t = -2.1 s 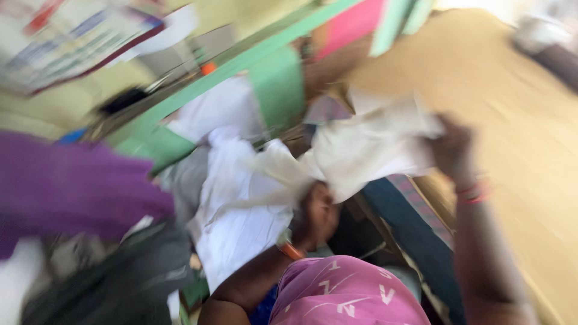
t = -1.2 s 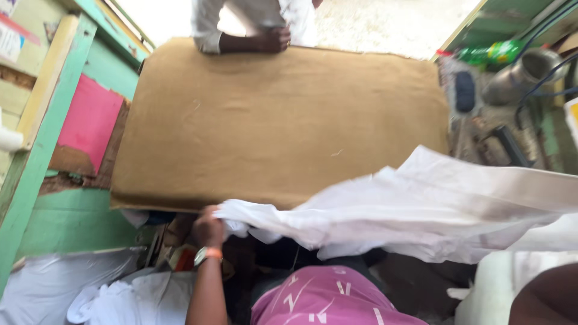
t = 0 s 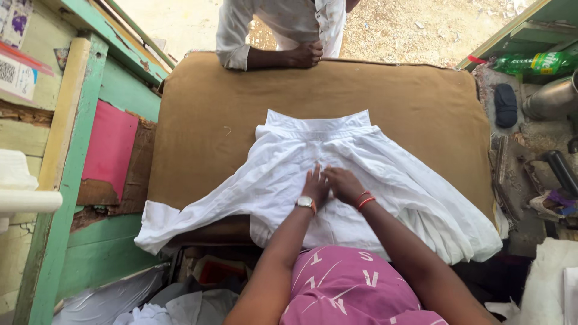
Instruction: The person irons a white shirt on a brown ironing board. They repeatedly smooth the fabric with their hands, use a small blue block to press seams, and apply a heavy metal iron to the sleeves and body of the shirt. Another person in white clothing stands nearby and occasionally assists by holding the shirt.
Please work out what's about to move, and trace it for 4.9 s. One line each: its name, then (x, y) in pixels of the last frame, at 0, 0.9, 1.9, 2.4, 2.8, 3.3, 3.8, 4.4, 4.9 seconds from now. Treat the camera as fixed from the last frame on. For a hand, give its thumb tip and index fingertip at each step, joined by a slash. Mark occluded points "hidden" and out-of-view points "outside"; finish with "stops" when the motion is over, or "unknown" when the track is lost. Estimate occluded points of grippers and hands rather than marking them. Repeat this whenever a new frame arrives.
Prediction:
white long-sleeved shirt: (325, 181) (316, 187) (321, 189) (330, 188) (374, 206) (234, 124) (310, 161) (337, 158) (163, 120)
left hand: (334, 190)/(336, 170) (251, 184)/(246, 170) (245, 169)/(242, 168) (242, 164)/(239, 164) (211, 181)/(203, 185) (64, 269)/(42, 278) (207, 271)/(195, 290) (146, 183)/(134, 196) (39, 290)/(40, 287)
right hand: (331, 183)/(324, 173) (375, 170)/(378, 165) (382, 171)/(381, 157) (396, 160)/(399, 155) (525, 150)/(542, 150) outside (452, 2)/outside outside outside

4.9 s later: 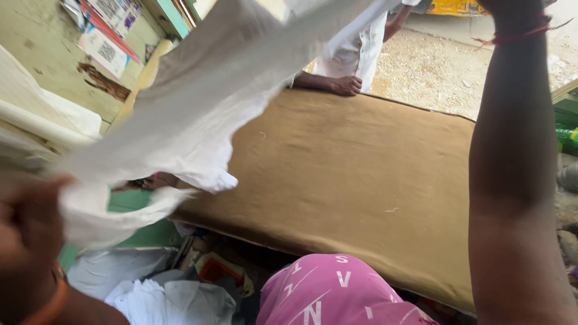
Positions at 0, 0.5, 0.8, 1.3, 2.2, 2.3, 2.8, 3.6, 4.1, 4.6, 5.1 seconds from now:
white long-sleeved shirt: (208, 99) (297, 152) (306, 163) (306, 174) (316, 167) (316, 166) (311, 167) (307, 170) (311, 159) (305, 163) (309, 163)
heavy metal iron: (570, 260) (570, 260) (570, 260) (570, 260) (552, 252) (527, 248) (399, 196) (392, 150) (387, 144) (386, 147) (400, 173)
left hand: (84, 184)/(84, 185) (329, 255)/(326, 252) (379, 262)/(372, 257) (370, 261)/(376, 249) (374, 256)/(382, 243) (373, 255)/(381, 241) (361, 262)/(371, 253) (338, 171)/(337, 171) (342, 175)/(345, 174) (362, 234)/(368, 233) (347, 285)/(362, 270)
right hand: (433, 23)/(429, 21) (406, 120)/(400, 119) (416, 132)/(414, 134) (375, 153)/(383, 139) (545, 244)/(563, 250) (523, 245)/(535, 241) (397, 191)/(409, 182) (396, 148)/(410, 145) (378, 145)/(389, 138) (377, 136)/(385, 129) (406, 160)/(412, 146)

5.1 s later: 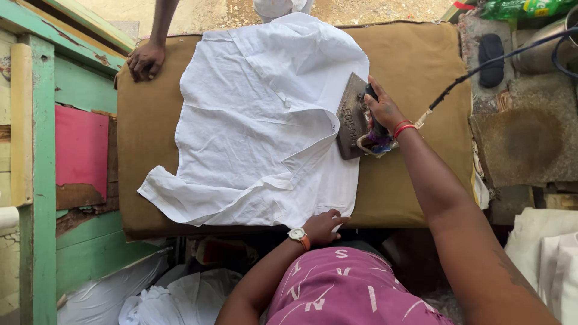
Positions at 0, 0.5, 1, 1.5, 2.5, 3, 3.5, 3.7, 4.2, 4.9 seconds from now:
white long-sleeved shirt: (266, 126) (269, 128) (273, 115) (269, 111) (268, 116) (270, 130) (274, 136) (269, 137) (277, 132) (208, 161)
heavy metal iron: (361, 117) (346, 170) (343, 165) (332, 173) (354, 105) (349, 86) (364, 111) (403, 145) (466, 165) (469, 160)
left hand: (338, 237)/(348, 218) (275, 182)/(271, 178) (270, 163)/(260, 175) (295, 161)/(291, 162) (360, 164)/(354, 150) (373, 204)/(361, 179) (377, 222)/(370, 197) (364, 201)/(361, 181) (324, 152)/(326, 147) (135, 189)/(135, 201)
right hand: (366, 97)/(369, 77) (357, 156)/(365, 136) (360, 151)/(377, 136) (336, 173)/(365, 156) (362, 95)/(350, 69) (335, 67)/(333, 54) (363, 86)/(357, 69) (409, 124)/(406, 106) (457, 147)/(459, 121) (199, 28)/(191, 29)

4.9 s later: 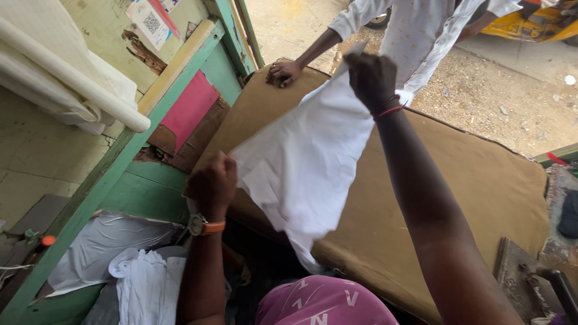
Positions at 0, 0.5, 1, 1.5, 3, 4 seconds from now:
white long-sleeved shirt: (307, 162) (226, 171) (312, 172) (324, 186) (308, 174) (320, 177)
heavy metal iron: (533, 284) (533, 284) (533, 284) (517, 277) (393, 140) (426, 243)
left hand: (233, 158)/(225, 168) (58, 147)/(46, 150) (401, 133)/(399, 131) (409, 272)/(407, 241) (295, 288)/(289, 290) (359, 251)/(346, 247)
right hand: (355, 66)/(348, 65) (254, 222)/(245, 219) (407, 257)/(407, 235) (519, 275)/(531, 275) (399, 126)/(405, 106) (438, 242)/(467, 230)

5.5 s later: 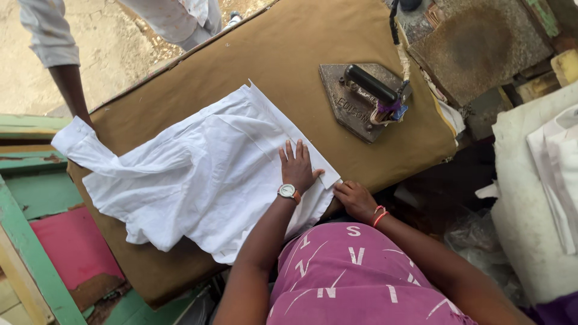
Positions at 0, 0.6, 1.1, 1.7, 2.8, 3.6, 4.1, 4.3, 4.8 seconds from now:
white long-sleeved shirt: (221, 176) (218, 169) (209, 175) (204, 180) (202, 181) (231, 183) (215, 183) (220, 183) (225, 175)
heavy metal iron: (363, 97) (355, 89) (329, 142) (337, 139) (322, 134) (252, 87) (253, 79) (265, 89) (393, 100)
left hand: (321, 172)/(303, 146) (320, 162)/(303, 137) (259, 100)/(258, 102) (251, 81)/(249, 81) (259, 87)/(237, 80) (183, 201)/(157, 204) (334, 179)/(334, 174) (334, 157)/(333, 160) (301, 143)/(297, 137)
right hand: (343, 197)/(334, 188) (371, 80)/(362, 50) (335, 139)/(344, 111) (266, 104)/(263, 82) (325, 137)/(334, 131) (245, 69)/(250, 53) (236, 58)/(228, 42) (250, 65)/(238, 50) (388, 78)/(376, 64)

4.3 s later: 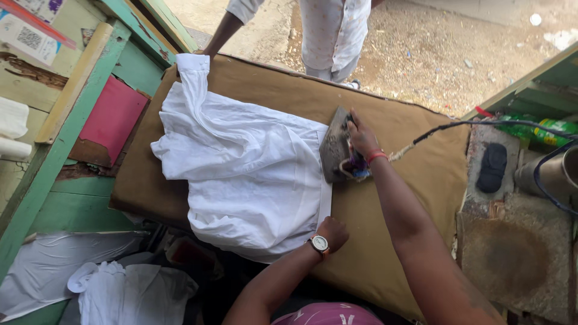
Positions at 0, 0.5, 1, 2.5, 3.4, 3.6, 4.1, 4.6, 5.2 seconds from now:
white long-sleeved shirt: (248, 172) (256, 172) (281, 130) (179, 149) (187, 121) (184, 135) (185, 137) (201, 133) (208, 136)
heavy metal iron: (343, 146) (421, 239) (510, 280) (488, 252) stops
left hand: (339, 237)/(337, 239) (327, 204)/(328, 197) (206, 37)/(170, 89) (104, 67)/(87, 72) (294, 206)/(293, 195) (268, 185)/(264, 174) (369, 282)/(375, 262) (227, 208)/(229, 226) (212, 205)/(215, 206)
right hand: (349, 123)/(351, 108) (432, 224)/(432, 207) (523, 262)/(533, 249) (338, 158)/(340, 161) (297, 210)/(295, 187) (349, 192)/(347, 177) (308, 195)/(301, 190) (299, 209)/(293, 203) (290, 217)/(283, 210)

